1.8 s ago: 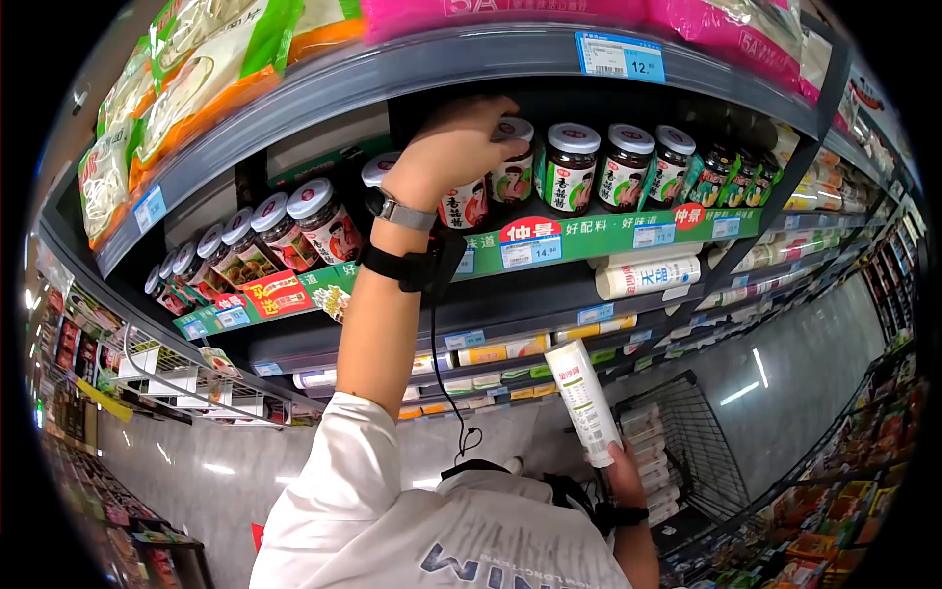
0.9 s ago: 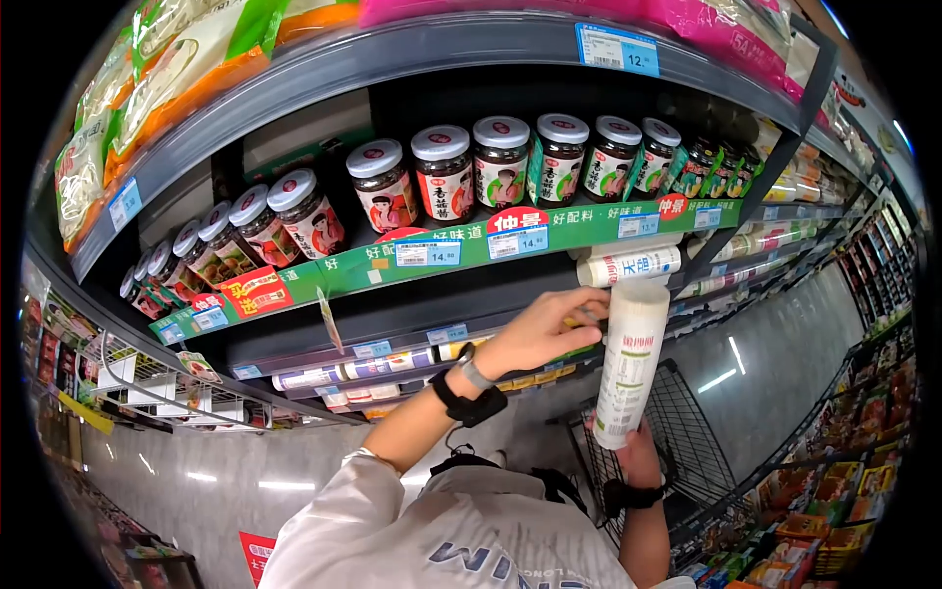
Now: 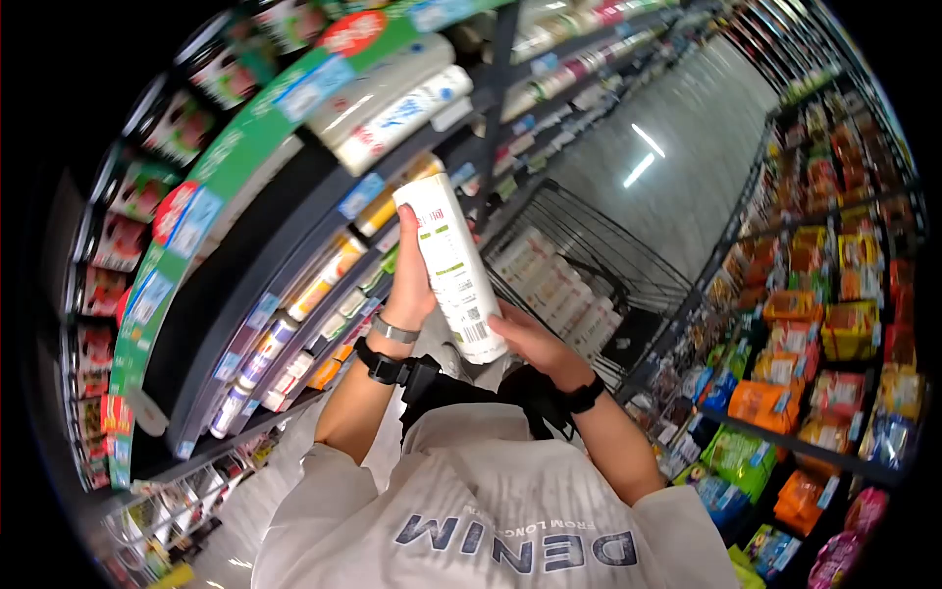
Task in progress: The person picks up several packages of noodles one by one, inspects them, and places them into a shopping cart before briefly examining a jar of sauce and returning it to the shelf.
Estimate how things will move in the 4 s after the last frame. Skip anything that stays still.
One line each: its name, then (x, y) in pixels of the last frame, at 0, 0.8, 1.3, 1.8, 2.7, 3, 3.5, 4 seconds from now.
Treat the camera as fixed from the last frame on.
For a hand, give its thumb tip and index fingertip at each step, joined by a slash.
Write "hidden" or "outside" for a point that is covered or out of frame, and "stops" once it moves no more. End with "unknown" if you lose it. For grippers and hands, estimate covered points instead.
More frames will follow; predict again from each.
white noodle pack with green print: (450, 268) (595, 277) (586, 283) (573, 318) hidden hidden hidden hidden
black wire shopping cart: (586, 280) (586, 280) (586, 280) (586, 280) (607, 303) (613, 294) (624, 259) (624, 242)
left hand: (400, 204)/(460, 209) (616, 247)/(600, 236) (539, 284)/(512, 274) (459, 372)/(441, 368) (315, 444)/(316, 432) (336, 333)/(335, 316) (433, 204)/(430, 184) (349, 181)/(332, 155)
right hand: (489, 312)/(469, 300) (590, 288)/(586, 268) (582, 273)/(591, 274) (572, 305)/(579, 320) (571, 343)/(577, 349) (583, 333)/(588, 338) (607, 313)/(611, 309) (589, 238)/(587, 223)

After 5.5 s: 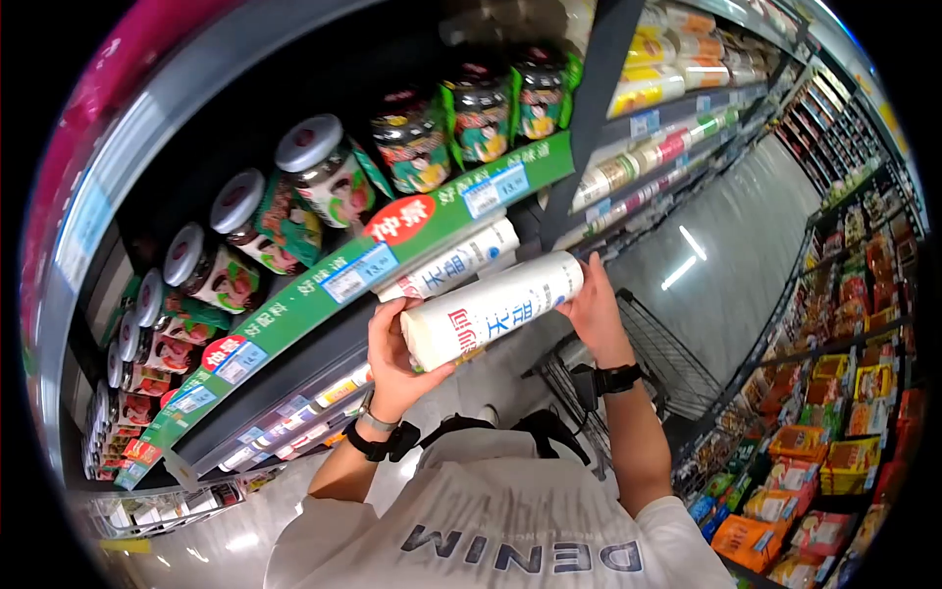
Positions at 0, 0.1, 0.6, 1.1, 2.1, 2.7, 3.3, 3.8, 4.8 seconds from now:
white noodle pack with blue print: (493, 311) (514, 329) (635, 351) (642, 378) (633, 376) (615, 402) hidden hidden hidden
white noodle pack with blue print: hidden hidden (432, 234) (432, 234) (432, 234) (432, 234) (432, 234) (440, 241) (557, 352)
left hand: (455, 360)/(401, 291) (485, 371)/(433, 285) (649, 262)/(658, 262) (654, 305)/(663, 322) (632, 358)/(610, 335) (510, 409)/(490, 398) (425, 375)/(410, 354) (377, 277)/(364, 260) (526, 280)/(554, 269)
right hand: (592, 254)/(564, 250) (602, 282)/(570, 277) (636, 379)/(611, 363) (645, 390)/(626, 380) (633, 369)/(637, 367) (614, 390)/(620, 406) (616, 363)/(611, 368) (503, 210)/(515, 183) (594, 378)/(554, 379)

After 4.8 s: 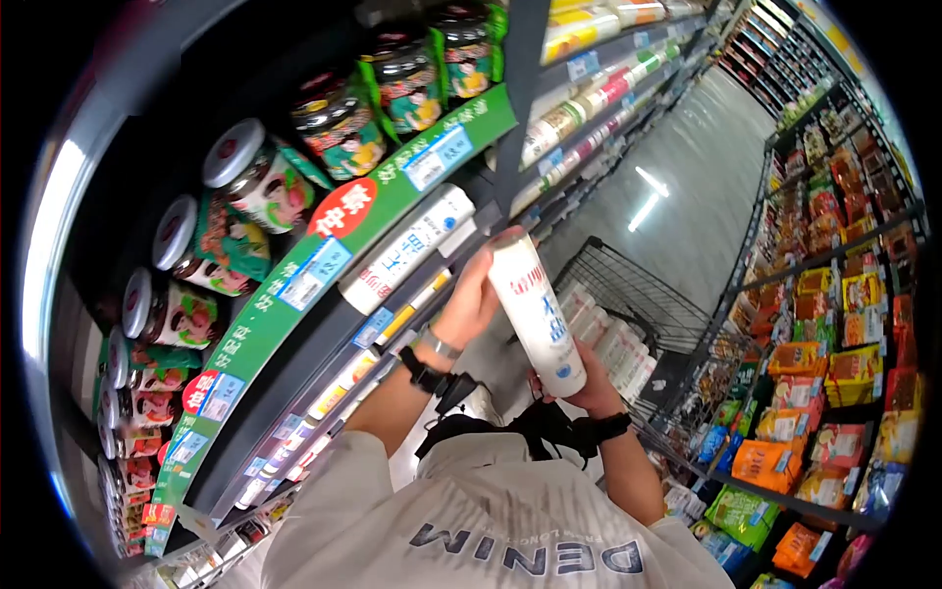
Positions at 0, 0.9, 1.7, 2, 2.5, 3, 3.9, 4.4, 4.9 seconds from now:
white noodle pack with blue print: (536, 312) (534, 309) (549, 299) (571, 289) (591, 310) (592, 333) hidden hidden hidden
white noodle pack with blue print: (408, 249) (408, 249) (408, 249) (408, 249) (408, 249) (408, 249) (414, 243) (420, 303) (415, 368)
left hand: (489, 245)/(515, 228) (553, 297)/(544, 249) (545, 226)/(561, 228) (567, 222)/(579, 234) (597, 286)/(580, 265) (502, 360)/(494, 360) (388, 296)/(358, 251) (415, 354)/(393, 320) (370, 404)/(343, 314)
right hand: (580, 331)/(538, 340) (533, 365)/(523, 332) (552, 363)/(538, 327) (583, 321)/(576, 294) (591, 298)/(597, 298) (589, 319)/(597, 333) (587, 311)/(583, 315) (527, 265)/(500, 267) (481, 374)/(442, 392)

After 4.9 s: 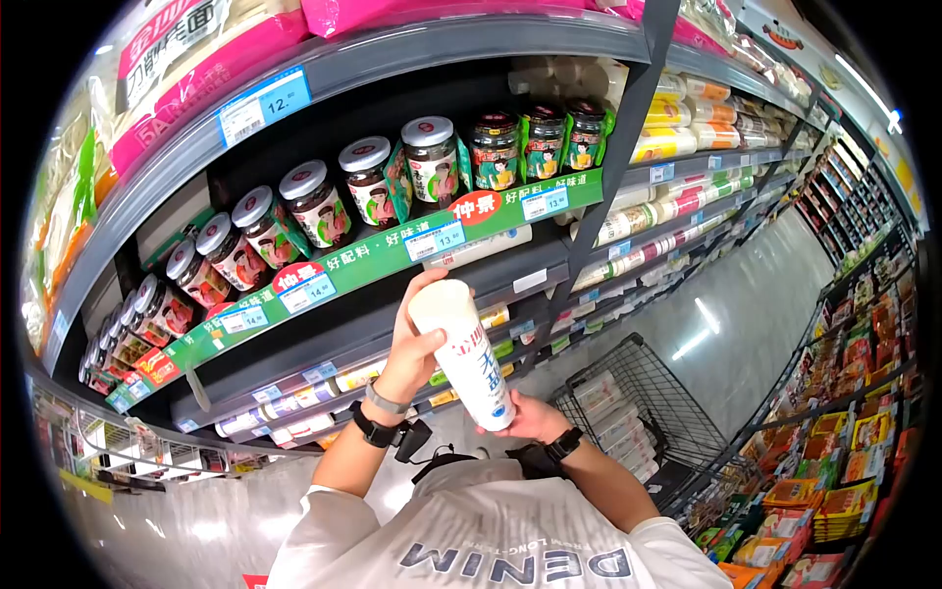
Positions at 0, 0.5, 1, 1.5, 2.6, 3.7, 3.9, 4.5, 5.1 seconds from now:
white noodle pack with blue print: (465, 355) (519, 404) (552, 457) (561, 472) (506, 430) (601, 374) (624, 382) (598, 415) hidden
left hand: (446, 327)/(447, 270) (472, 329)/(515, 328) (520, 396)/(556, 387) (547, 427)/(567, 411) (456, 376)/(504, 374) (602, 329)/(611, 340) (576, 308)/(581, 323) (540, 317)/(535, 332) (493, 252)/(483, 240)
right hand: (514, 385)/(473, 392) (553, 450)/(519, 439) (593, 496)/(551, 485) (592, 515)/(564, 498) (524, 470)/(514, 445) (594, 378)/(612, 369) (628, 368)/(636, 370) (604, 397)/(609, 411) (614, 397)/(612, 406)

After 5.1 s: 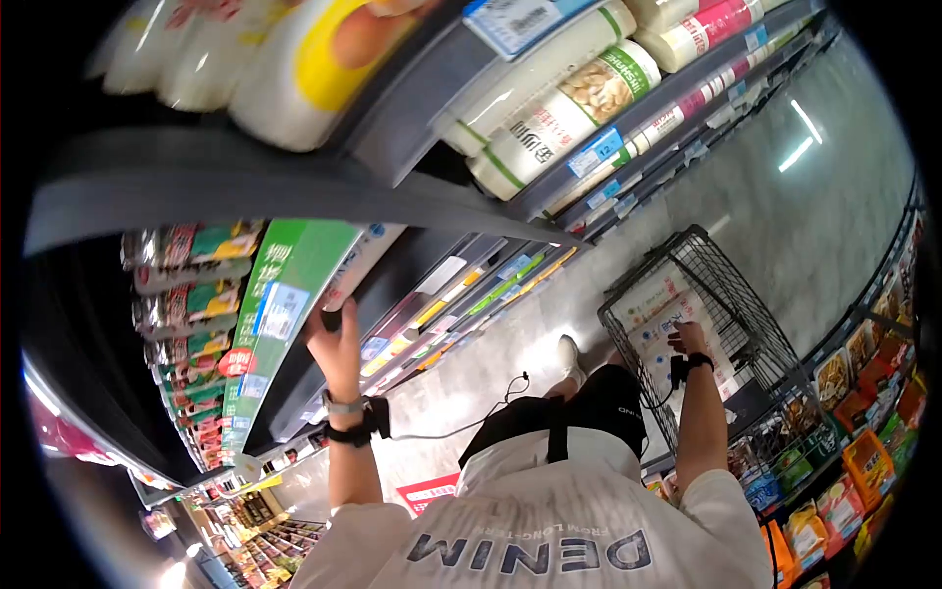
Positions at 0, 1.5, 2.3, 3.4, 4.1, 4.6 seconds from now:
white noodle pack with blue print: (361, 265) (357, 276) (389, 395) (383, 497) (362, 446) (444, 421)
left hand: (349, 297)/(334, 282) (321, 339)/(294, 319) (306, 383)/(342, 354) (371, 538)/(326, 514) (322, 471)/(319, 429) (398, 368)/(428, 365)
right hand: (673, 316)/(673, 324) (623, 353)/(623, 343) (423, 448)/(422, 398) (388, 467)/(369, 427) (403, 476)/(391, 438) (448, 444)/(460, 400)

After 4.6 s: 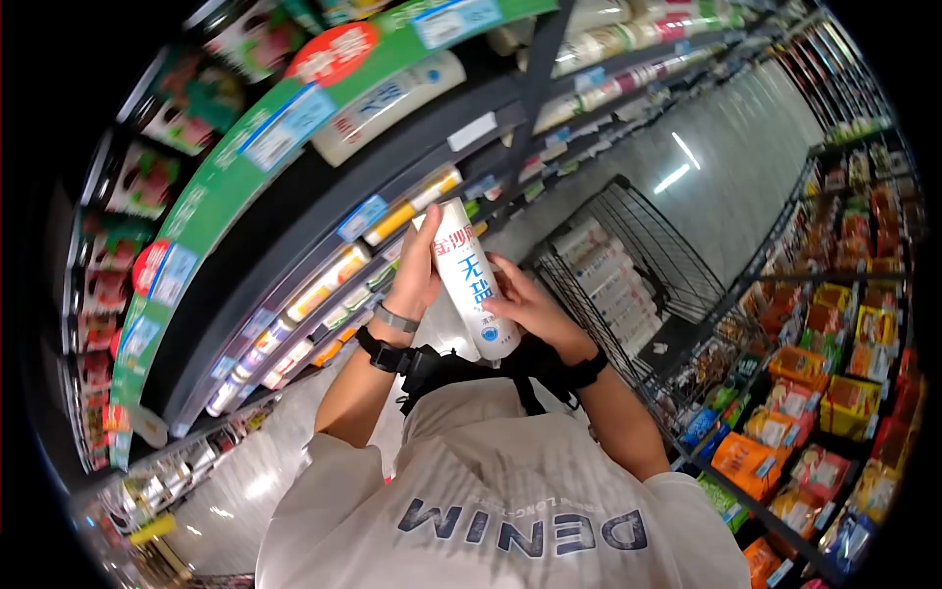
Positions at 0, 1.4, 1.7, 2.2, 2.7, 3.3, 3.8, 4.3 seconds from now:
white noodle pack with blue print: (468, 280) (581, 254) (592, 249) (592, 249) (592, 249) (592, 249) (592, 249) hidden
black wire shopping cart: (626, 280) (626, 280) (626, 280) (648, 304) (668, 281) (702, 248) (710, 237) (714, 215)
left hand: (431, 201)/(455, 211) (486, 242)/(480, 249) (457, 262)/(459, 262) (492, 269)/(495, 266) (501, 251)/(500, 249) (630, 202)/(621, 198) (659, 179)/(654, 176) (648, 107)/(645, 100)
right hand: (480, 303)/(478, 261) (577, 250)/(579, 259) (603, 280)/(605, 289) (609, 322)/(611, 333) (635, 297)/(637, 311) (680, 265)/(682, 269) (696, 250)/(696, 253) (688, 220)/(687, 209)

